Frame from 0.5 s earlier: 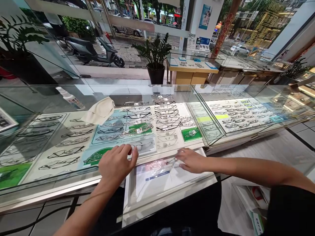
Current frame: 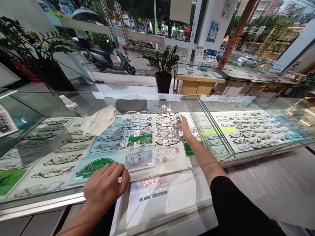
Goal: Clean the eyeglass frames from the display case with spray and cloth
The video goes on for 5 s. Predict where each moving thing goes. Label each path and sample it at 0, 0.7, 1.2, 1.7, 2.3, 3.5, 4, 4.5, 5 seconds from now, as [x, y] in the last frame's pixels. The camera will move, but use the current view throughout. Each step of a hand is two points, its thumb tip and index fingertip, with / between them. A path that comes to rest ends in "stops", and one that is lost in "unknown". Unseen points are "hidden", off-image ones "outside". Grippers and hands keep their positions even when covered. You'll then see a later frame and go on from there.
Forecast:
right hand: [176, 125]/[175, 125] [179, 118]/[182, 118] [185, 120]/[185, 120] [188, 127]/[187, 126] [186, 122]/[185, 120] [189, 128]/[187, 125] [192, 138]/[190, 135] [176, 137]/[177, 133] [162, 204]/[175, 200]

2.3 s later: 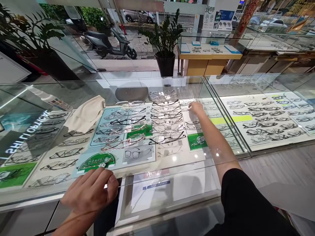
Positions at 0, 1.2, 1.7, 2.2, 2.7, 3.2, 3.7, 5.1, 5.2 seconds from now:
black-rimmed eyeglasses: [167, 138] [167, 138] [167, 138] [167, 138] [167, 138] [165, 138] [167, 135] [172, 144] [172, 145]
left hand: [111, 171]/[110, 182] [112, 171]/[108, 186] [112, 172]/[108, 186] [112, 172]/[108, 184] [116, 171]/[111, 182] [89, 172]/[75, 189] [76, 164]/[72, 177] stops
right hand: [191, 110]/[190, 108] [194, 118]/[192, 114] [197, 130]/[195, 125] [178, 129]/[180, 124] [153, 225]/[170, 219] [169, 138]/[171, 135] [175, 136]/[173, 137] [174, 146]/[172, 145] [174, 148]/[173, 146]

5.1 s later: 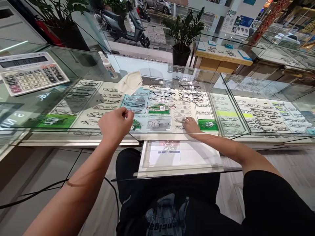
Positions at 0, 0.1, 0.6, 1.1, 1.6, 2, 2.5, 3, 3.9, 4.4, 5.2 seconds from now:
right hand: [186, 125]/[184, 125] [186, 126]/[184, 126] [185, 128]/[184, 126] [183, 125]/[183, 123] [202, 114]/[201, 116] [204, 116]/[204, 121] [203, 114]/[203, 115] [203, 112]/[203, 114] [206, 116]/[206, 118] [206, 116]/[206, 118] [181, 132]/[186, 137]

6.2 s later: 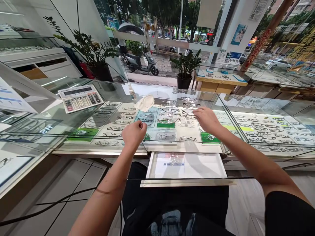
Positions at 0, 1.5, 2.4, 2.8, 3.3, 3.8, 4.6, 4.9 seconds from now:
black-rimmed eyeglasses: [190, 113] [188, 128] [187, 129] [187, 127] [187, 132] stops
right hand: [197, 115]/[193, 116] [190, 129]/[188, 128] [189, 131]/[188, 132] [189, 128]/[188, 130] [190, 133]/[188, 133] [188, 129]/[187, 129] [177, 161]/[180, 160] [188, 111]/[190, 115]

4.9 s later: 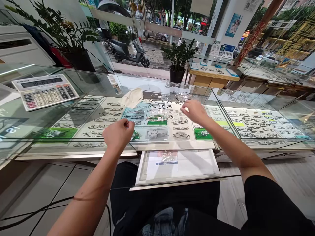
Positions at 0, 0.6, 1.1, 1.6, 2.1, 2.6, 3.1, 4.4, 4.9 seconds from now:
dark slim eyeglasses: [183, 101] [182, 99] [180, 107] [174, 150] [179, 120] [180, 112] stops
right hand: [180, 108]/[183, 112] [186, 102]/[184, 103] [187, 110]/[183, 110] [184, 148]/[179, 149] [183, 123]/[179, 119] [182, 114]/[180, 112] [181, 116]/[179, 114] [179, 112]/[182, 116] [183, 96]/[183, 97]

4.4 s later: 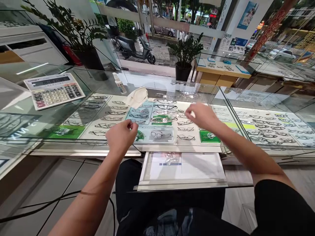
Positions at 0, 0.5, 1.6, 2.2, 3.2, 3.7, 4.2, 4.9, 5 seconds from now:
light thin metal eyeglasses: [189, 95] [187, 91] [175, 152] [182, 109] [184, 105] stops
right hand: [185, 114]/[188, 119] [190, 96]/[189, 96] [182, 154]/[180, 156] [184, 113]/[181, 108] [186, 107]/[184, 107] stops

